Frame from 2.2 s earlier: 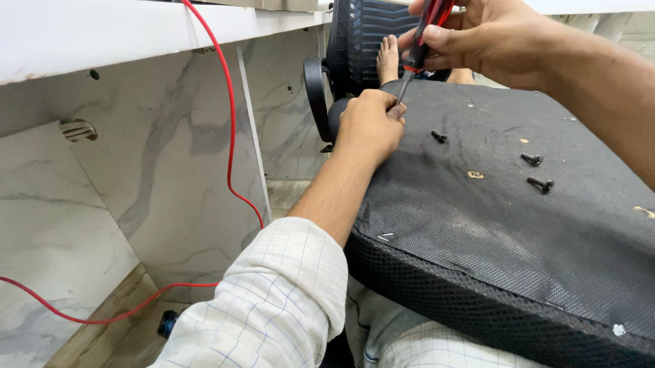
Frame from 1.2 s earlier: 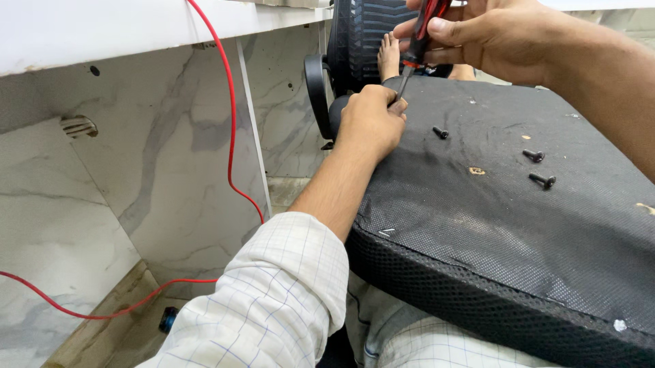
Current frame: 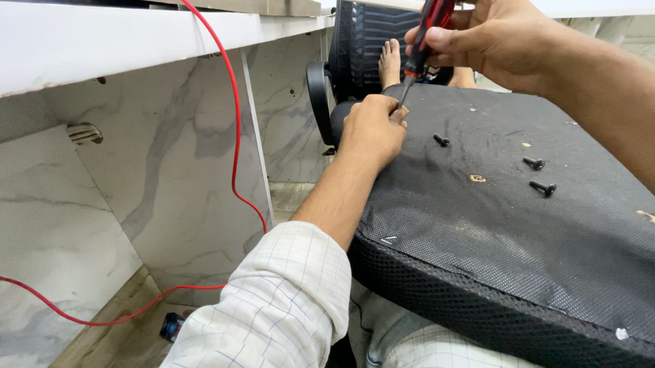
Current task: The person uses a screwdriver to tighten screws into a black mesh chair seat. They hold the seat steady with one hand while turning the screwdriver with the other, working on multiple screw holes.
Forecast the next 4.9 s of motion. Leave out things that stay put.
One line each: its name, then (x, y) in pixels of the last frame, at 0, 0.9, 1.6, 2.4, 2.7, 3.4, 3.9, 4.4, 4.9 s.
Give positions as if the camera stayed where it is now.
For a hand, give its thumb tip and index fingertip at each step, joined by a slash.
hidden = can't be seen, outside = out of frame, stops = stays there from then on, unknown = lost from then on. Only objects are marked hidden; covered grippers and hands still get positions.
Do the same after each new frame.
right hand: (431, 35)/(421, 23) (432, 38)/(422, 29) (438, 32)/(417, 30) (438, 32)/(419, 36) (440, 31)/(420, 25) (436, 35)/(426, 13) (437, 29)/(422, 10) (430, 31)/(428, 8) (437, 32)/(421, 16)

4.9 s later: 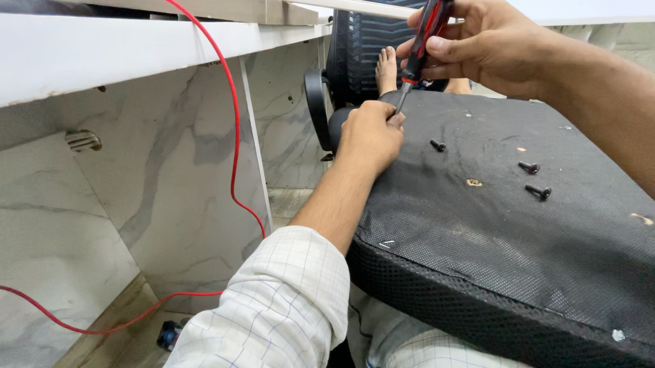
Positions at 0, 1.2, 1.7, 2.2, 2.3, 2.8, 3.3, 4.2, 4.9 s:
right hand: (429, 44)/(414, 27) (418, 48)/(408, 28) (424, 48)/(413, 33) (421, 56)/(415, 29) (419, 59)/(416, 30) (421, 56)/(412, 40) (428, 55)/(412, 41) (431, 54)/(417, 43) (424, 58)/(420, 43)

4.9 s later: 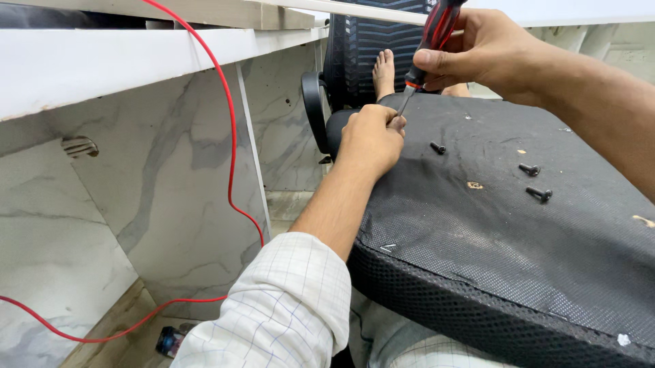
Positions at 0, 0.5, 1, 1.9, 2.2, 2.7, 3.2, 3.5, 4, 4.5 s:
left hand: (402, 122)/(401, 128) (407, 129)/(405, 125) (406, 126)/(404, 123) (406, 123)/(404, 126) (405, 124)/(405, 128) (405, 124)/(403, 129) (410, 120)/(408, 123) (407, 121)/(408, 122) (406, 122)/(409, 114) (408, 121)/(405, 120)
right hand: (424, 61)/(420, 46) (431, 61)/(419, 51) (428, 62)/(422, 42) (423, 67)/(426, 49) (427, 63)/(424, 46) (426, 56)/(423, 50) (430, 63)/(420, 63) (438, 45)/(422, 40) (435, 46)/(420, 36) (440, 49)/(419, 39)

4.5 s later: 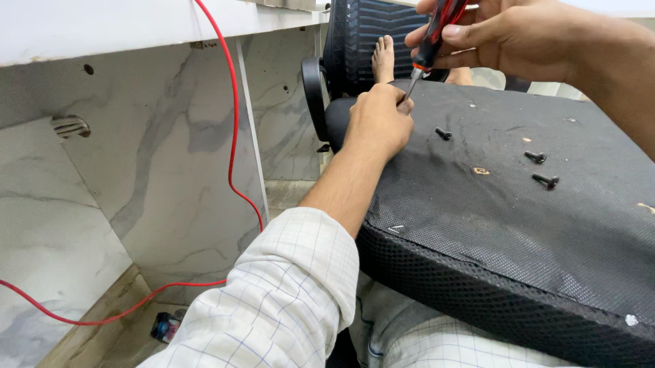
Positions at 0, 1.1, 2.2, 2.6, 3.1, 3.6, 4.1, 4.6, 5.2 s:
red and black screwdriver: (425, 58) (426, 58) (556, 32) (563, 67) (559, 73) (560, 74) (564, 72) (565, 71) (558, 54)
black screw: (443, 134) (443, 134) hidden hidden (445, 139) (464, 119) (480, 125) (492, 159) (483, 157)
left hand: (410, 106)/(407, 106) (408, 111)/(409, 105) (457, 139)/(477, 112) (467, 146)/(468, 141) (431, 130)/(436, 117) (451, 136)/(456, 116) (474, 134)/(471, 124) (486, 170)/(484, 164) (477, 169)/(475, 161)
right hand: (446, 29)/(424, 19) (435, 37)/(435, 26) (574, 2)/(554, 17) (586, 35)/(576, 36) (587, 38)/(572, 45) (589, 39)/(570, 45) (588, 39)/(558, 63) (594, 35)/(567, 45) (601, 23)/(555, 40)

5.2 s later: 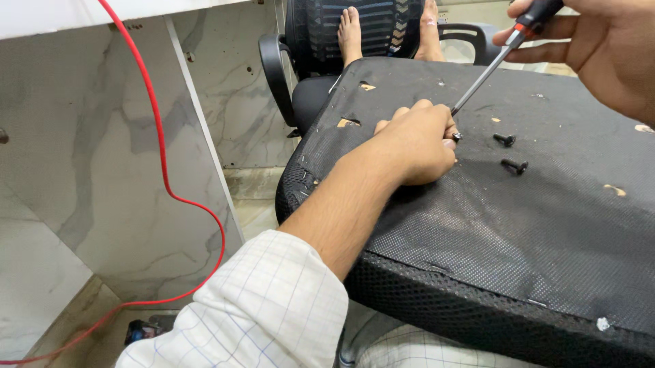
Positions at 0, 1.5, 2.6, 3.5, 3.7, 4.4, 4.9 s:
red and black screwdriver: (529, 20) (533, 18) (523, 20) (516, 20) (519, 22) (515, 24) (518, 28)
black screw: (456, 138) (457, 141) (459, 140) (458, 145) (454, 153) stops
left hand: (451, 150)/(449, 142) (451, 153)/(448, 150) (455, 150)/(449, 143) (458, 151)/(453, 142) (476, 138)/(460, 145) (472, 136)/(462, 132) (469, 134)/(463, 124)
right hand: outside/(525, 6) outside/(526, 7) outside/(519, 12) (533, 3)/(506, 8) (526, 3)/(513, 8) outside/(503, 11) (528, 5)/(505, 13)

